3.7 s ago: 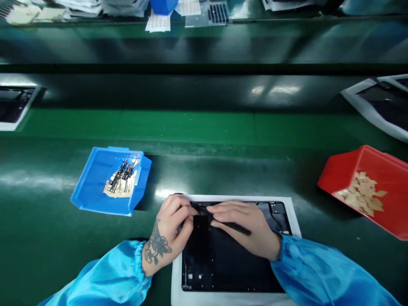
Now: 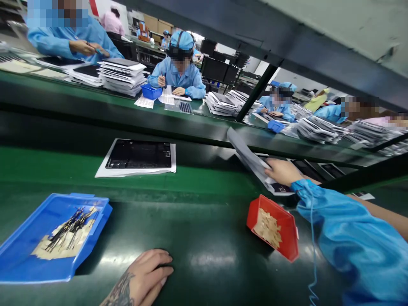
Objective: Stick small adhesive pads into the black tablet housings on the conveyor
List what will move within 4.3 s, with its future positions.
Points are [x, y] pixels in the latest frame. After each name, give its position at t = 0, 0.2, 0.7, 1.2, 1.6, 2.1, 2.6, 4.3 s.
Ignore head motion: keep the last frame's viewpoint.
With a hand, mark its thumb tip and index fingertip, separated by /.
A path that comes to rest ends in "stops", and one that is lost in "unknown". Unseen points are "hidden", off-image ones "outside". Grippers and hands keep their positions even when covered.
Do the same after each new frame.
black tablet housing: [256, 163] [233, 148] [181, 248] [188, 247] [198, 246] [176, 276] [170, 276] hidden
white foam sheet: [250, 162] [229, 146] outside outside outside [169, 294] [168, 291] hidden
black tweezers: hidden hidden outside [249, 250] [251, 248] [226, 247] [244, 281] [222, 260]
left hand: [164, 277]/[176, 271] [162, 277]/[176, 272] [137, 243]/[138, 218] [137, 250]/[139, 216] [132, 232]/[143, 219] [130, 227]/[145, 223] [137, 239]/[146, 222] unknown
right hand: [266, 170]/[265, 167] [252, 175]/[251, 174] outside/[204, 300] [232, 241]/[230, 233] [234, 234]/[245, 244] [210, 242]/[221, 249] [233, 276]/[236, 280] [211, 272]/[187, 235]

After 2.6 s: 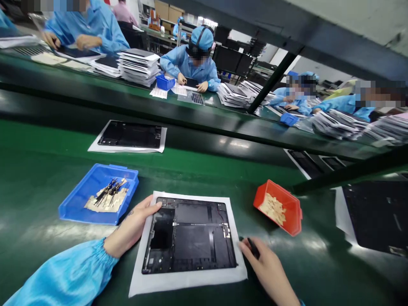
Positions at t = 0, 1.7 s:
black tweezers: [251, 247] [241, 205]
right hand: [241, 242]/[243, 247] [236, 203]/[215, 186]

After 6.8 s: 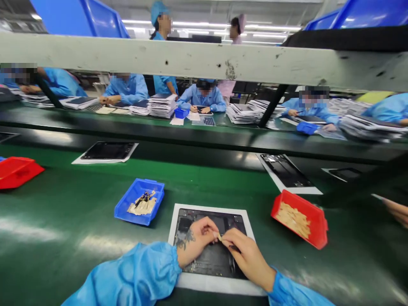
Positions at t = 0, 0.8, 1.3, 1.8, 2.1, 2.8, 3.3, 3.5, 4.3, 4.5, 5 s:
black tweezers: hidden [232, 255] [233, 256] [233, 254] [234, 254] [235, 253] [234, 251] [234, 252] [234, 253] [234, 253] [238, 249]
left hand: [222, 232]/[218, 233] [222, 235]/[219, 237] [220, 235]/[219, 237] [220, 235]/[219, 238] [223, 242]/[223, 242] [221, 243]/[222, 246] [221, 243]/[222, 247] [221, 243]/[222, 248] [225, 244]/[221, 245] [224, 241]/[221, 246] [224, 237]/[218, 242]
right hand: [230, 243]/[222, 246] [229, 242]/[224, 247] [228, 241]/[224, 246] [226, 240]/[223, 247] [225, 237]/[225, 246] [224, 239]/[224, 248] [224, 239]/[224, 248] [223, 240]/[224, 248] [225, 239]/[225, 248] [225, 239]/[225, 248] [232, 238]/[232, 248]

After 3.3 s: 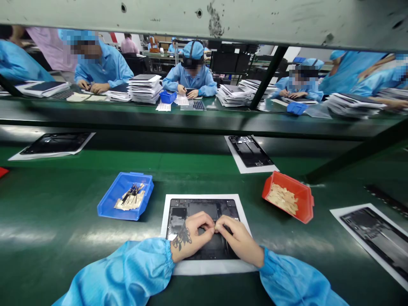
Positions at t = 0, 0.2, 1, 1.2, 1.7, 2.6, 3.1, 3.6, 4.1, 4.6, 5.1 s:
black tweezers: [227, 235] [227, 235] [226, 236] [227, 236] [230, 232] [311, 233] [306, 229] [300, 225] [292, 229] [295, 231] [293, 224]
small orange adhesive flex strip: [215, 226] [215, 226] [216, 227] [216, 227] [218, 226] [290, 216] [284, 216] [276, 213] [274, 215] [276, 215] [270, 215]
left hand: [213, 228]/[215, 232] [213, 228]/[214, 233] [218, 230]/[213, 231] [216, 227]/[213, 231] [216, 223]/[211, 228] [289, 192]/[302, 194] [287, 201]/[288, 211] [275, 212]/[271, 215] [275, 214]/[276, 218] [275, 215]/[280, 220] [269, 212]/[268, 216]
right hand: [216, 224]/[216, 232] [216, 225]/[216, 232] [217, 224]/[218, 232] [217, 224]/[218, 232] [224, 222]/[224, 231] [299, 222]/[293, 223] [296, 218]/[288, 225] [288, 216]/[282, 215] [281, 219]/[275, 220] [283, 220]/[274, 221] [284, 218]/[281, 226]

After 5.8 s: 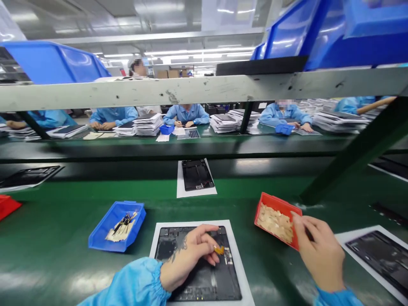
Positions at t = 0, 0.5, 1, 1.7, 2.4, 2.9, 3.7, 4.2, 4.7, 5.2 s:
black tweezers: [309, 233] [241, 234] [212, 259] [206, 256] [235, 221] [199, 216] [198, 211] [198, 212] [194, 207] [189, 210]
small orange adhesive flex strip: [219, 250] [195, 242] [192, 237] [193, 240] [215, 228] [186, 226] [186, 219] [184, 221] [179, 217] [176, 218]
left hand: [218, 247]/[219, 231] [190, 237]/[199, 222] [186, 233]/[196, 222] [188, 237]/[197, 225] [175, 233]/[180, 224] [167, 239]/[174, 233] [169, 236]/[173, 231] [169, 231]/[171, 237] [171, 232]/[172, 230] [171, 232]/[171, 224]
right hand: [299, 221]/[293, 219] [231, 233]/[224, 222] [210, 271]/[206, 255] [209, 264]/[198, 256] [227, 221]/[230, 219] [192, 214]/[197, 217] [192, 209]/[196, 212] [192, 210]/[195, 214] [187, 206]/[192, 208] [183, 208]/[188, 211]

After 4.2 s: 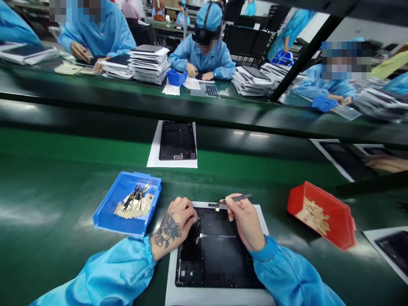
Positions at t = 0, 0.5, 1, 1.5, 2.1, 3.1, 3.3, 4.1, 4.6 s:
black tweezers: [234, 200] [236, 197] [222, 195] [219, 198] [217, 201] stops
small orange adhesive flex strip: [215, 207] [214, 205] [204, 201] [201, 206] [198, 210] stops
left hand: [195, 215]/[196, 220] [196, 214]/[197, 212] [196, 214]/[196, 206] [197, 221]/[202, 219] [195, 223]/[199, 217] [194, 221]/[198, 216] [194, 221]/[198, 216] [193, 219]/[195, 210] [194, 219]/[195, 209]
right hand: [227, 197]/[228, 199] [228, 196]/[229, 195] [216, 192]/[217, 194] [211, 197]/[213, 197] [207, 201]/[209, 202] [206, 201]/[208, 202] [207, 201]/[208, 202] [207, 201]/[208, 202] [209, 201]/[211, 205]

